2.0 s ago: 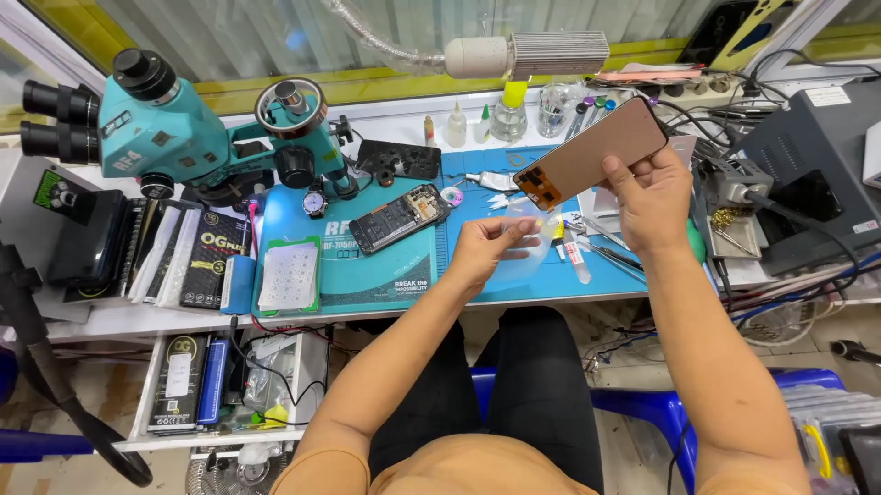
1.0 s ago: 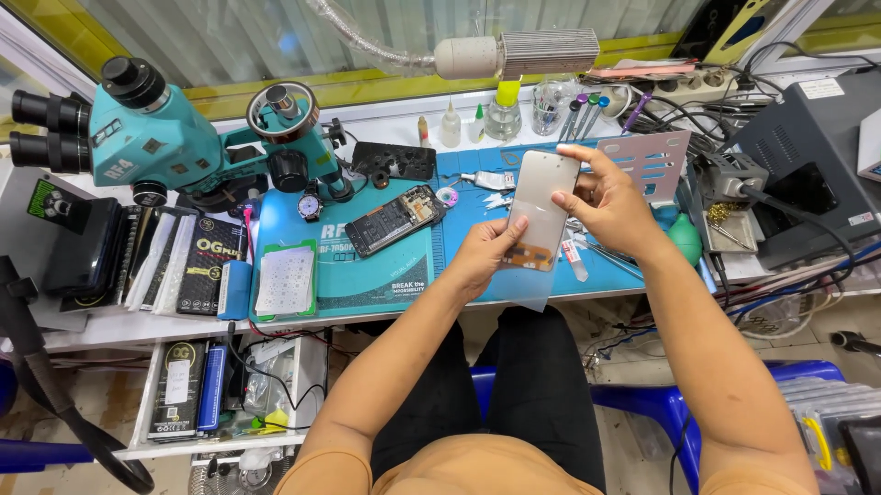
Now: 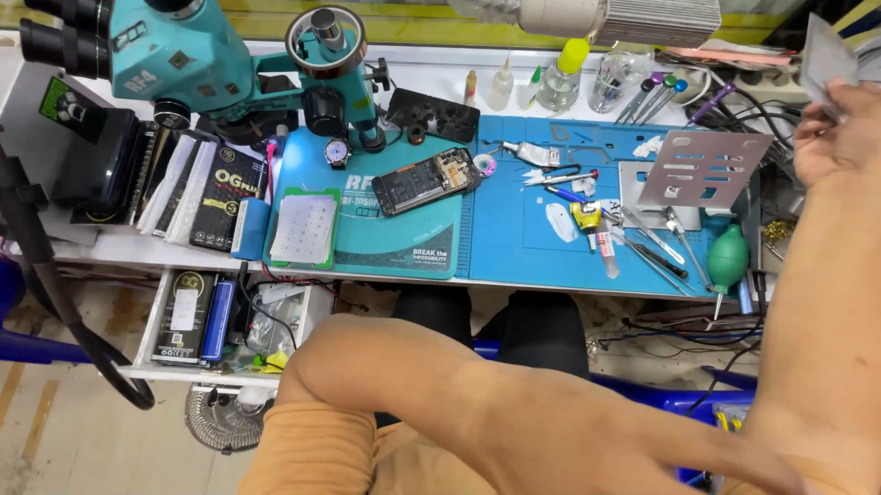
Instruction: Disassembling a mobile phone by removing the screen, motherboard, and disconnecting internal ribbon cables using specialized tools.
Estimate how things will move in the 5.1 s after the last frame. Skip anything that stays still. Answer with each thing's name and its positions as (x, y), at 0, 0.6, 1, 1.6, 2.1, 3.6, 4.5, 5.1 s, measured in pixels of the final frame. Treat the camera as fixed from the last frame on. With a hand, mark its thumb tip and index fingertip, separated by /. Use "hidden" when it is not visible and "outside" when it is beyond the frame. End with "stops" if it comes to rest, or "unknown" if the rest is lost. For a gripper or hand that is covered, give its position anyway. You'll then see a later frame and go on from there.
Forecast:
opened phone body with exposed motherboard: (425, 182) (425, 182) (425, 182) (419, 175) (423, 172) (539, 217) stops
left hand: outside (500, 327)/(514, 302) (498, 320)/(514, 291) (419, 209)/(414, 157) (419, 208)/(411, 140) (533, 216)/(524, 206) (537, 211)/(525, 211) (543, 219)/(526, 207)
right hand: (830, 83)/(855, 89) (713, 30)/(746, 13) (787, 33)/(783, 24) (551, 309)/(539, 285) (553, 319)/(543, 295) (567, 230)/(566, 219) (567, 224)/(566, 214) (571, 226)/(579, 210)

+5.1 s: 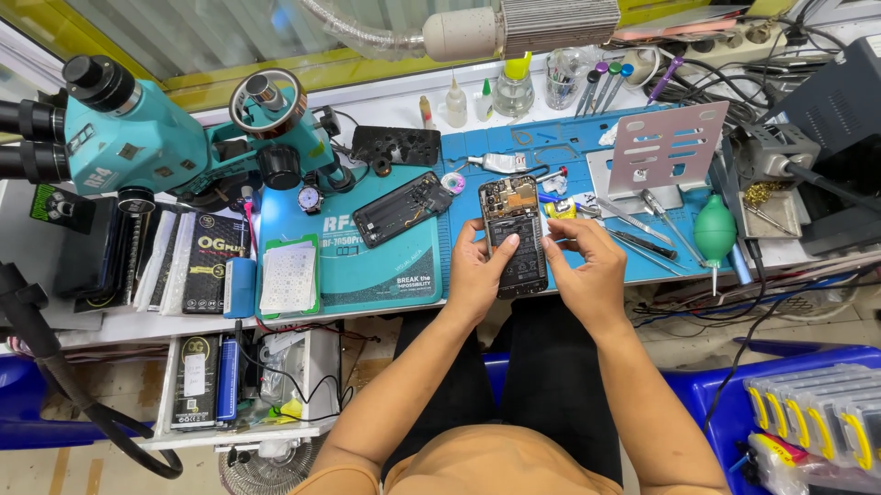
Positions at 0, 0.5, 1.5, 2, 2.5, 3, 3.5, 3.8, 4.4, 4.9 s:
opened phone body with exposed motherboard: (513, 235) (482, 229) (485, 232) (488, 231) (504, 234) stops
flat metal pry tool with red label: (589, 245) (589, 245) (620, 239) (636, 236) (583, 243) (576, 246) (574, 251) (566, 256) (572, 251) (580, 251)
left hand: (517, 235)/(500, 225) (500, 236)/(474, 218) (503, 238)/(477, 219) (504, 236)/(481, 219) (517, 240)/(496, 222) stops
right hand: (545, 238)/(549, 221) (641, 231)/(641, 221) (626, 254)/(619, 237) (632, 242)/(641, 243) (544, 233)/(560, 238) (551, 239)/(569, 246) (551, 239)/(566, 246) (545, 241)/(558, 253) (546, 241)/(562, 252) (548, 239)/(568, 246)

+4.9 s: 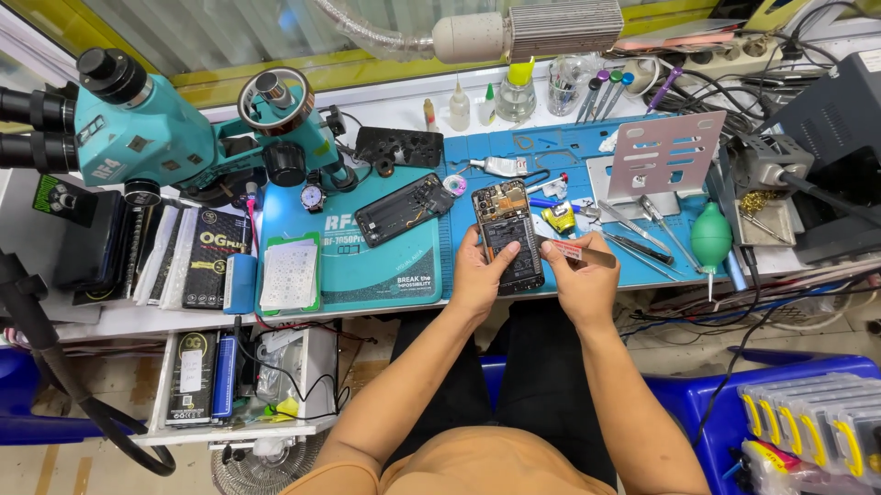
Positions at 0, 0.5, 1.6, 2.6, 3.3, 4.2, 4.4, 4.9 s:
flat metal pry tool with red label: (580, 254) (582, 253) (572, 260) (572, 254) (561, 268) (569, 264) (566, 271) (574, 257)
left hand: (516, 241)/(499, 224) (515, 241)/(500, 223) (538, 254)/(497, 223) (539, 255)/(499, 228) (526, 238)/(481, 225) (530, 232)/(489, 223) (531, 228)/(494, 222) (541, 247)/(506, 232)
right hand: (548, 242)/(567, 250) (547, 241)/(566, 249) (540, 247)/(558, 255) (542, 247)/(562, 254) (536, 258)/(549, 264) (541, 254)/(556, 258) (541, 250)/(551, 262) (548, 240)/(563, 249)

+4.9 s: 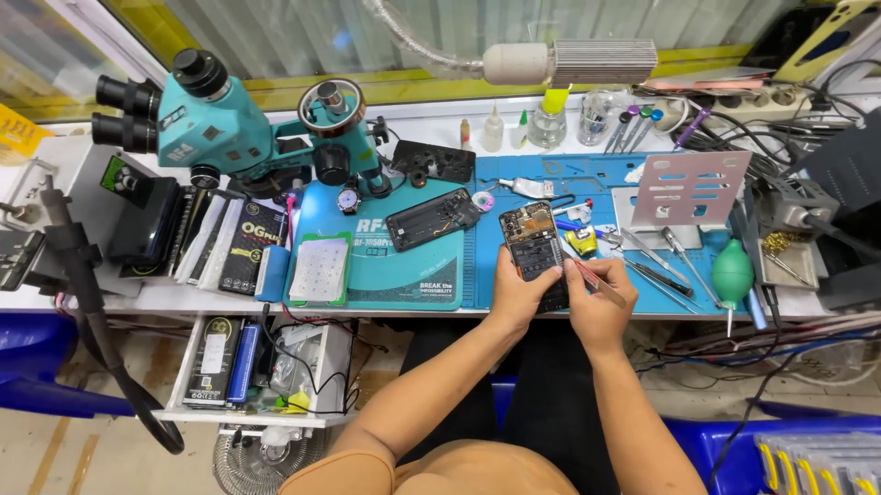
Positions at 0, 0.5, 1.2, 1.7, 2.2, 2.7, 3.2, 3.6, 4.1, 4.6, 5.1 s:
opened phone body with exposed motherboard: (535, 254) (532, 259) (521, 247) (527, 246) (529, 241) (527, 247) (526, 248) (527, 250) (508, 262) (527, 260) (544, 261)
flat metal pry tool with red label: (596, 281) (604, 274) (588, 295) (588, 285) (601, 291) (564, 312) (559, 308) (562, 310) (617, 270) (615, 286) (615, 282)
left hand: (565, 267)/(532, 249) (569, 275)/(528, 247) (539, 247)/(515, 235) (562, 256)/(523, 235) (550, 250)/(525, 232) (550, 256)/(519, 234) (550, 254)/(517, 234) (546, 254)/(519, 238) (542, 273)/(491, 229) (544, 271)/(507, 235) (550, 268)/(523, 239)
right hand: (572, 261)/(585, 272) (569, 262)/(591, 267) (564, 276)/(574, 283) (559, 275)/(569, 273) (570, 272)/(580, 272) (561, 284)/(559, 285) (561, 287)/(554, 286) (559, 284)/(555, 284) (602, 273)/(604, 289) (584, 270)/(590, 277) (582, 259)/(596, 271)

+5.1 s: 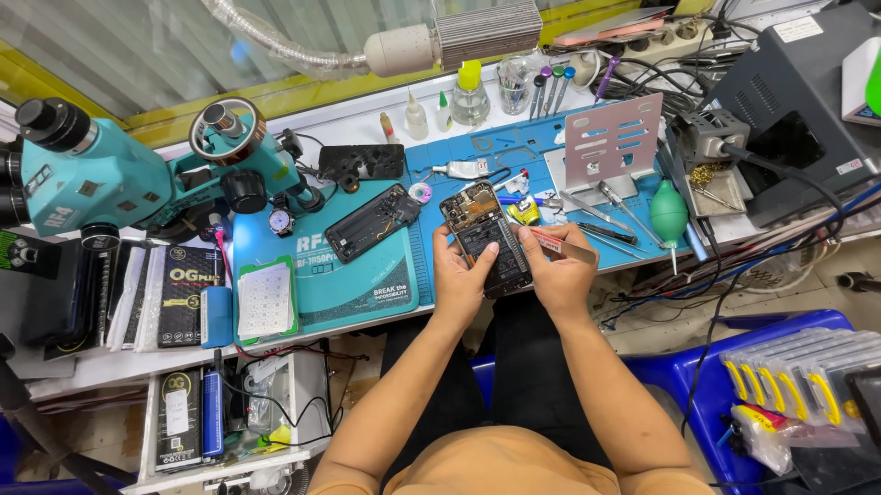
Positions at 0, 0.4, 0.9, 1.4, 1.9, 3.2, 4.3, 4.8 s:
opened phone body with exposed motherboard: (487, 239) (486, 239) (483, 241) (474, 244) (473, 246) (470, 232) (474, 229) (463, 231)
flat metal pry tool with red label: (559, 245) (555, 245) (555, 241) (546, 253) (547, 258) (538, 289) (536, 298) (522, 304)
left hand: (494, 244)/(463, 221) (495, 245)/(464, 222) (501, 248)/(464, 218) (498, 253)/(453, 229) (496, 258)/(454, 226) (494, 236)/(452, 219) (488, 245)/(446, 230) (489, 245)/(446, 233)
right hand: (522, 229)/(539, 238) (520, 227)/(539, 237) (518, 230)/(537, 238) (506, 237)/(518, 241) (501, 241)/(503, 240) (516, 255)/(516, 258) (528, 271)/(516, 263) (515, 273)/(506, 272)

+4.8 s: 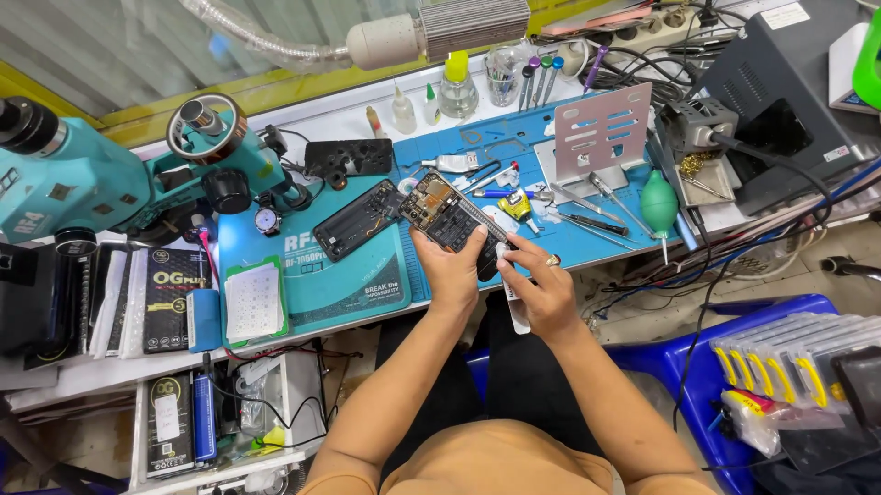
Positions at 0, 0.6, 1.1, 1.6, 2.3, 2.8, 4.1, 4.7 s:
flat metal pry tool with red label: (513, 298) (511, 297) (516, 289) (519, 242) (552, 237) (535, 255) (532, 245) (532, 245)
left hand: (479, 240)/(435, 228) (486, 222)/(432, 214) (482, 230)/(432, 223) (493, 246)/(432, 210) (476, 238)/(416, 206) (496, 246)/(432, 208) (497, 248)/(427, 214) (492, 254)/(431, 221)
right hand: (505, 268)/(496, 267) (500, 269)/(492, 263) (494, 264)/(494, 260) (529, 257)/(526, 242) (529, 241)/(541, 238) (502, 233)/(518, 248) stops

